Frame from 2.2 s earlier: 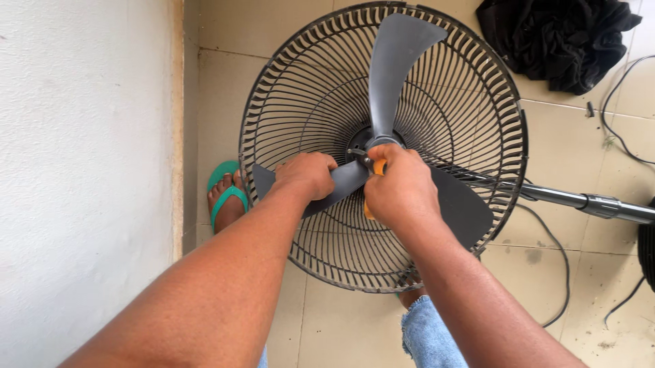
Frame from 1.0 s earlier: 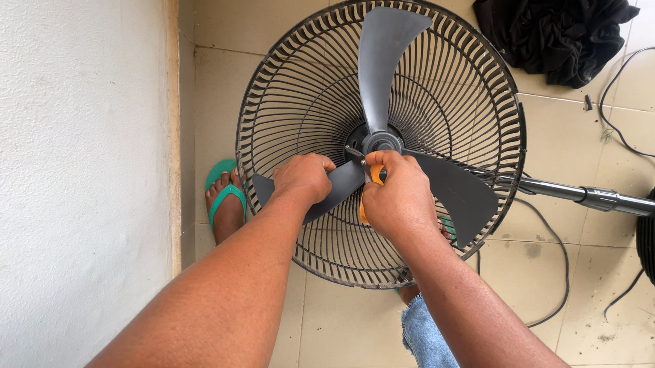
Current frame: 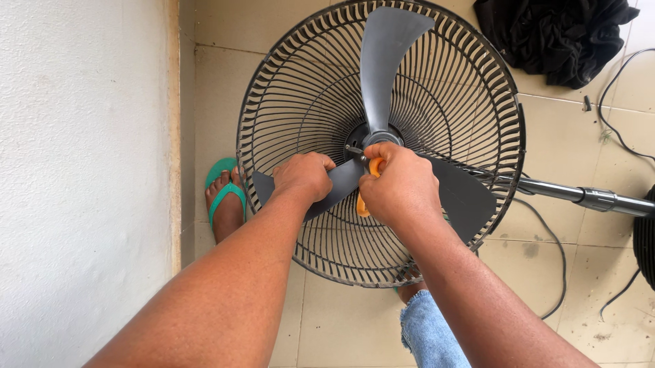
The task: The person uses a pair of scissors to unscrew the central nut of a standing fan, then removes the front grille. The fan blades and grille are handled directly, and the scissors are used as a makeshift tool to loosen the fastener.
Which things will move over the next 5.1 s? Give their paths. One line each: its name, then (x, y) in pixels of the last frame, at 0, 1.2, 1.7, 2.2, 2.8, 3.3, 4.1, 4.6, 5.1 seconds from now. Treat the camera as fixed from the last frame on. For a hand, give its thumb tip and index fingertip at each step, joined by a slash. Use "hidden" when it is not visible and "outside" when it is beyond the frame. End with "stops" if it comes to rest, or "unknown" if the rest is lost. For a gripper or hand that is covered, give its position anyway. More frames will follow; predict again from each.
orange-handled scissors: (372, 173) (373, 172) (374, 171) (366, 162) (358, 160) (369, 168) hidden hidden (392, 175)
gray three-blade fan propeller: (382, 147) (380, 147) (381, 146) (377, 150) (389, 153) (382, 143) (391, 135) (384, 133) (391, 143)
left hand: (322, 185)/(335, 175) (322, 185)/(335, 175) (321, 185)/(335, 174) (326, 182)/(336, 165) (327, 165)/(334, 167) (339, 156)/(354, 170) (351, 153)/(361, 161) (368, 156)/(364, 161) (372, 163)/(369, 180)
right hand: (366, 183)/(370, 154) (368, 185)/(371, 157) (369, 182)/(371, 156) (362, 173)/(372, 137) (367, 211)/(367, 209) (368, 176)/(360, 168) (356, 169)/(361, 168) (356, 200)/(359, 172) (371, 158)/(361, 169)

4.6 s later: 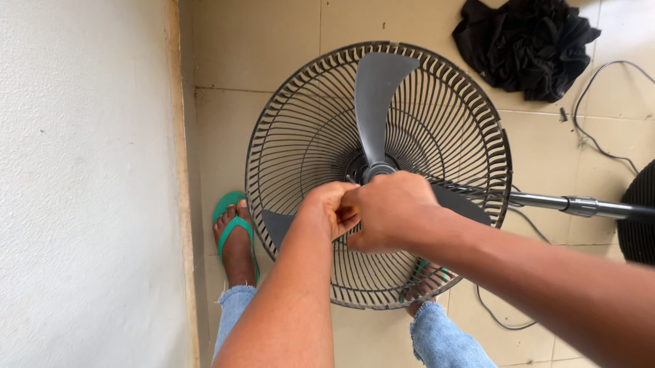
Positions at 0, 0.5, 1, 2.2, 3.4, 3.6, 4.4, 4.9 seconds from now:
orange-handled scissors: hidden (388, 208) (374, 206) (348, 209) hidden hidden (372, 189) (335, 224)
left hand: (363, 188)/(360, 193) (368, 195)/(366, 210) (355, 193)/(348, 210) (358, 183)/(364, 193) (356, 185)/(368, 192) (363, 184)/(374, 193) (357, 183)/(365, 201) (362, 188)/(367, 199)
right hand: (362, 242)/(360, 214) (370, 202)/(361, 209) (379, 187)/(373, 190) (347, 225)/(366, 209) (357, 219)/(362, 205) (374, 225)/(369, 209) (360, 187)/(356, 185) (358, 226)/(355, 215)

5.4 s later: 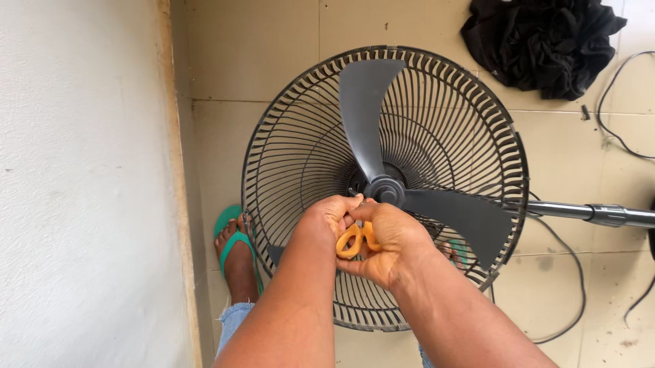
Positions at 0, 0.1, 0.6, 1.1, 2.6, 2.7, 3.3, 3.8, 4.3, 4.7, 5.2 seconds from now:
orange-handled scissors: (358, 234) (358, 230) (370, 228) (382, 225) (347, 172) (354, 182) (363, 186) (358, 226) (358, 199) (343, 198) (387, 187)
left hand: (359, 195)/(364, 200) (356, 194)/(366, 201) (351, 191)/(362, 211) (357, 194)/(365, 202) (347, 169)/(358, 175) (357, 174)/(364, 181) (358, 176)/(367, 188) (357, 196)/(362, 205) (347, 193)/(352, 210) (335, 195)/(354, 212) (368, 186)/(373, 195)
right hand: (355, 206)/(353, 203) (355, 211)/(355, 202) (356, 245)/(353, 232) (362, 200)/(372, 217) (316, 304)/(311, 306) (318, 287)/(309, 296) (332, 265)/(327, 282) (362, 190)/(356, 201) (344, 219)/(357, 189) (370, 238)/(357, 232) (367, 208)/(368, 206)

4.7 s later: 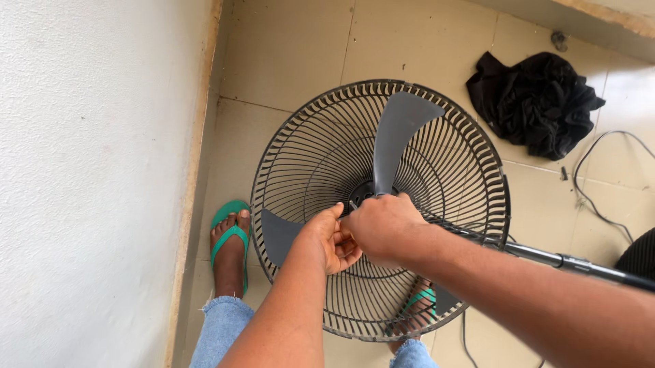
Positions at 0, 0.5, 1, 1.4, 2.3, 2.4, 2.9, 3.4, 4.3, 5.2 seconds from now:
orange-handled scissors: (353, 206) (388, 205) (388, 209) (345, 211) (364, 212) (364, 215) (365, 226) (371, 192) (369, 223) (366, 231)
gray three-blade fan propeller: (384, 206) (379, 203) (379, 203) (394, 196) (385, 201) stops
left hand: (340, 206)/(355, 225) (369, 203)/(373, 212) (368, 208)/(377, 221) (357, 204)/(362, 218) (358, 205)/(364, 216) (351, 196)/(362, 214) (360, 201)/(371, 212) (344, 204)/(362, 221) (372, 202)/(377, 209) (356, 207)/(368, 212)
right hand: (372, 245)/(360, 239) (371, 219)/(371, 218) (378, 214)/(379, 194) (366, 224)/(360, 214) (369, 236)/(374, 223) (375, 230)/(375, 223) (368, 197)/(390, 174) (382, 227)/(386, 219) (361, 208)/(353, 211) (361, 205)/(382, 171)

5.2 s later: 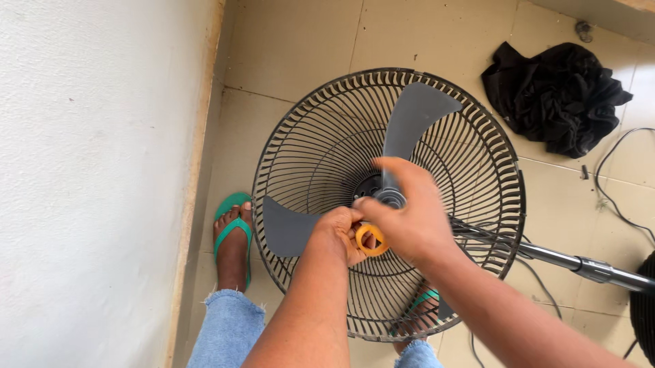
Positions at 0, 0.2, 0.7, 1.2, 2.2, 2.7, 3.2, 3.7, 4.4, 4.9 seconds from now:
orange-handled scissors: (369, 235) (381, 229) (359, 225) (363, 246) (394, 224) (389, 234) (384, 243) (387, 231) (340, 253) (380, 215)
gray three-blade fan propeller: (389, 202) (389, 202) (380, 208) (390, 205) (400, 206) (400, 206) (401, 211) (390, 217) (392, 215) (390, 205)
left hand: (360, 209)/(372, 214) (364, 208)/(374, 216) (363, 204)/(369, 220) (371, 210)/(380, 220) (379, 212)/(377, 224) (364, 213)/(371, 218) (369, 214)/(380, 223) (364, 221)/(378, 231) (337, 230)/(342, 252) (357, 225)/(365, 227)
right hand: (364, 210)/(387, 174) (359, 233)/(363, 233) (368, 254)/(367, 228) (380, 240)/(375, 220) (391, 224)/(382, 221) (378, 246)/(380, 231) (375, 232)/(376, 233) (371, 237)/(374, 226) (356, 261)/(360, 248) (391, 191)/(392, 182)

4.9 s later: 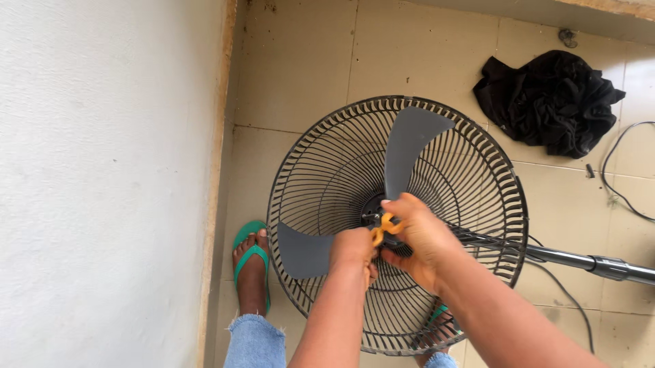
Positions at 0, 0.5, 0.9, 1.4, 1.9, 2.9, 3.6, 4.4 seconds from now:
orange-handled scissors: (383, 228) (378, 226) (389, 251) (398, 228) (385, 228) (370, 241) (377, 245) (390, 231)
left hand: (364, 239)/(371, 240) (357, 244)/(350, 246) (377, 232)/(382, 244) (376, 231)/(383, 238) (376, 238)/(377, 242) (344, 230)/(352, 232) (367, 238)/(364, 247) (364, 232)/(364, 236)
right hand: (389, 206)/(390, 198) (379, 225)/(375, 224) (411, 252)/(400, 251) (397, 207)/(412, 195) (401, 192)/(377, 213) (371, 254)/(393, 240) (392, 216)/(376, 233) (413, 239)/(404, 236)

